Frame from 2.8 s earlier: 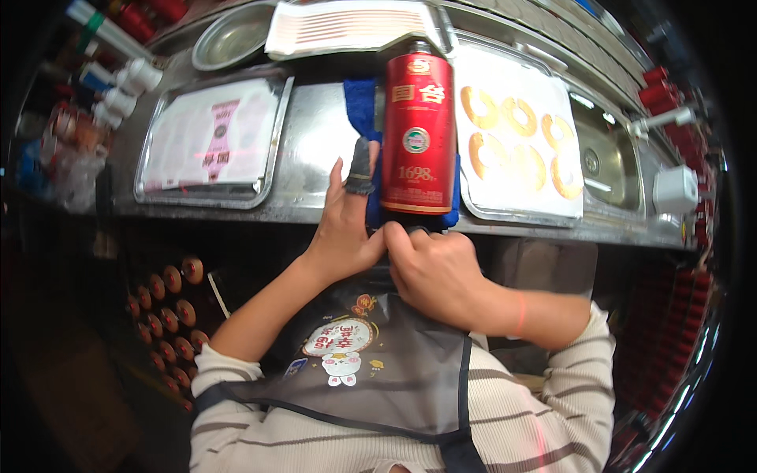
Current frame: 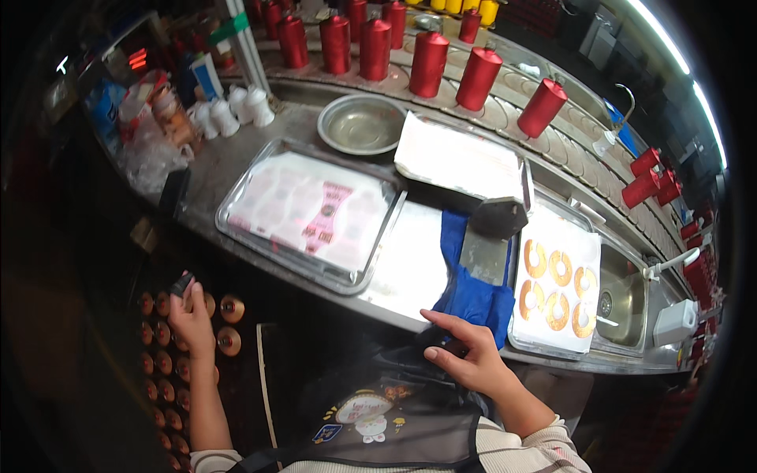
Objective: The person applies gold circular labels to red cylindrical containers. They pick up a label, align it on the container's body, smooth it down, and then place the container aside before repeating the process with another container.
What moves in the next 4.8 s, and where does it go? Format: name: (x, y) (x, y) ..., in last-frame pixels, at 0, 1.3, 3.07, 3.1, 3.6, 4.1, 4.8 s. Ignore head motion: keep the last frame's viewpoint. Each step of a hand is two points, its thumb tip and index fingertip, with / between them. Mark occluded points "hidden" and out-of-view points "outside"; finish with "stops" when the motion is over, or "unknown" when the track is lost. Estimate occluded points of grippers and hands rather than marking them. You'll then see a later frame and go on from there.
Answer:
red cylindrical bottle: hidden (349, 189) (336, 204) (335, 203) (327, 189) (327, 189) (316, 200)
gold C-shaped label: (561, 267) (561, 267) (526, 193) (527, 197) (417, 179) (308, 167) (313, 191)
dark blue scraper: (442, 339) (413, 287) (546, 229) (545, 231) (425, 256) (323, 248) (345, 240)
left hand: (197, 283)/(191, 272) (377, 210)/(348, 158) (336, 252)/(333, 170) (337, 250)/(334, 169) (294, 216)/(287, 170) (282, 182)/(275, 165) (290, 204)/(302, 176)
right hand: (428, 354)/(426, 313) (397, 296)/(406, 238) (533, 196)/(535, 193) (533, 198)/(534, 196) (413, 179)/(427, 165) (334, 182)/(363, 140) (343, 193)/(373, 152)

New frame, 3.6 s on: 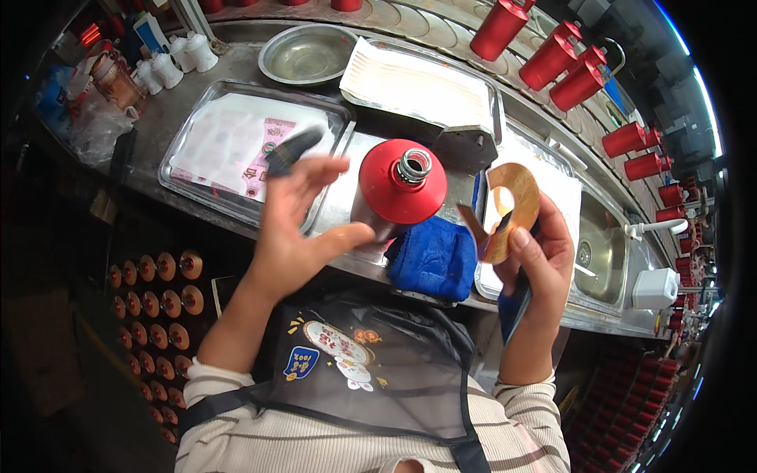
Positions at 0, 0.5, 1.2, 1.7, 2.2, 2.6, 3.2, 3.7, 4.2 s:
red cylindrical bottle: (396, 192) (396, 192) (387, 211) (389, 216) (391, 221) (390, 221) (417, 240) (422, 242) (424, 246)
gold C-shaped label: (509, 210) (349, 228) (348, 211) (351, 222) (354, 227) (354, 231) (450, 275) (472, 285) (473, 290)
dark blue scraper: (512, 307) (432, 309) (434, 275) hidden hidden hidden (464, 306) (468, 306) hidden
left hand: (363, 235)/(336, 160) (358, 212)/(333, 171) (370, 236)/(360, 171) (383, 245)/(366, 175) (385, 259)/(367, 178) (386, 251)/(367, 178) (405, 269)/(388, 192) (410, 274)/(390, 198) (419, 278)/(394, 201)
right hand: (515, 227)/(514, 185) (436, 224)/(465, 159) (435, 223)/(453, 147) (426, 238)/(460, 147) (426, 245)/(458, 155) (428, 239)/(454, 154) (449, 254)/(465, 176) (459, 254)/(467, 181) (444, 262)/(473, 183)

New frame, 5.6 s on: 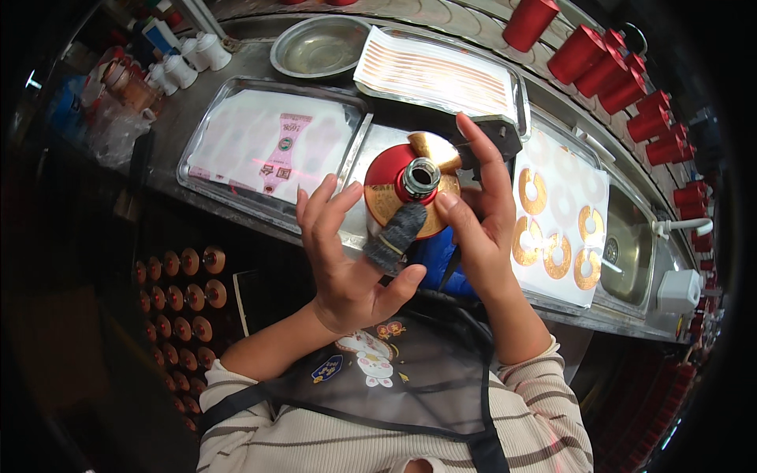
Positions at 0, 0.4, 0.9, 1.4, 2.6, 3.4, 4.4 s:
gold C-shaped label: (414, 196) (406, 191) (398, 194) (410, 198) (401, 197) stops
dark blue scraper: (451, 267) (471, 251) (458, 266) (465, 271) (440, 276) (462, 274) (479, 208)
left hand: (419, 267)/(407, 227) (423, 246)/(392, 200) (416, 243)/(383, 149) (400, 248)/(407, 149) (395, 218)/(412, 159) (406, 225)/(416, 155) (399, 229)/(404, 155)
right hand: (443, 196)/(458, 122) (439, 177)/(435, 114) (428, 194)/(444, 117) (448, 201)/(460, 126) (424, 201)/(434, 174) (430, 211)/(435, 171) (463, 204)/(479, 180)

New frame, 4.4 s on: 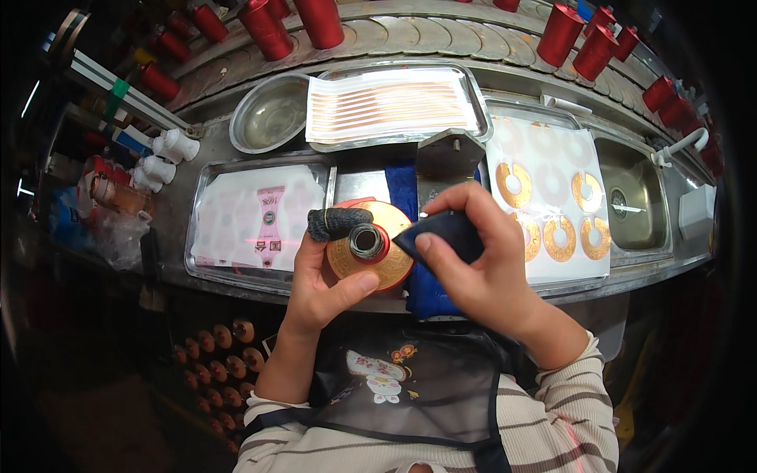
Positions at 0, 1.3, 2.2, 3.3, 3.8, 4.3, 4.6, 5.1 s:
red cylindrical bottle: (368, 248) (379, 241) (380, 222) (384, 216) (381, 212) (388, 214) (388, 218) (371, 230)
gold C-shaped label: (369, 246) (389, 232) (388, 212) (399, 203) (396, 199) (398, 201) (393, 208) (376, 227)
dark blue scraper: (440, 238) (408, 276) (422, 251) (426, 236) (428, 230) (411, 251) (413, 257) (431, 201)
left hand: (370, 281)/(360, 207) (417, 274)/(368, 206) (432, 239)/(355, 201) (433, 266)/(360, 181) (419, 261)/(357, 165) (420, 245)/(353, 188) (427, 244)/(354, 198) (409, 264)/(351, 201)
right hand: (424, 240)/(431, 211) (425, 292)/(396, 293) (417, 261)/(388, 255) (411, 248)/(404, 229) (412, 243)/(414, 224) (406, 263)/(384, 246) (414, 284)/(383, 276) (412, 199)/(421, 181)

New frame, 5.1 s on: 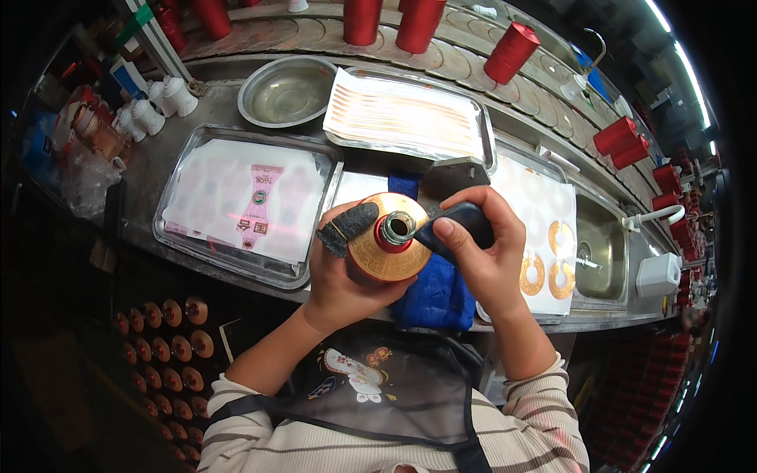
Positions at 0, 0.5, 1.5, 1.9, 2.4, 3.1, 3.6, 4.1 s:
red cylindrical bottle: (386, 240) (387, 256) (388, 254) (386, 248) (368, 220) (443, 273) (440, 254) (445, 252)
gold C-shaped label: (389, 238) (397, 255) (397, 251) (392, 243) (372, 203) (452, 209) hidden hidden
dark blue scraper: (454, 229) (481, 228) (394, 185) (447, 203) (501, 281) (498, 275) (497, 271) (477, 335)
left hand: (408, 277)/(374, 209) (392, 311)/(383, 216) (408, 295)/(378, 216) (411, 291)/(370, 209) (400, 264)/(356, 192) (474, 259)/(425, 215) (477, 234)/(417, 198) (314, 203)/(304, 182)
right hand: (437, 224)/(448, 209) (467, 218)/(475, 202) (370, 186)/(375, 167) (432, 215)/(436, 199) (492, 238)/(496, 230) (455, 185)/(459, 186) (493, 227)/(492, 215) (462, 299)/(478, 250)

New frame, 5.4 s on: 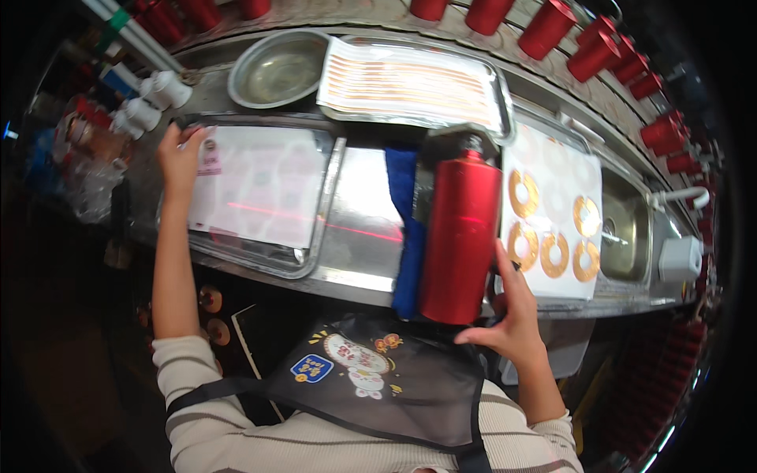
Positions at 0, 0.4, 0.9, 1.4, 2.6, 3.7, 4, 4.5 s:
pink printed decal: (208, 156) (379, 307) (472, 250) (466, 245) (469, 246) (469, 246) (475, 247) (471, 252)
dark blue scraper: hidden hidden (491, 296) hidden hidden (495, 303) (544, 243) (494, 207)
left hand: (204, 128)/(200, 121) (338, 275)/(344, 228) (474, 180)/(470, 163) (450, 288)/(470, 211) (447, 297)/(463, 215) (444, 297)/(456, 217) (446, 304)/(433, 197) (447, 316)/(430, 207)
right hand: (454, 333)/(501, 240) (462, 308)/(495, 236) (455, 294)/(476, 238) (455, 294)/(474, 217) (457, 266)/(477, 187) (460, 277)/(479, 189) (552, 206)/(538, 189) (492, 203)/(498, 182)

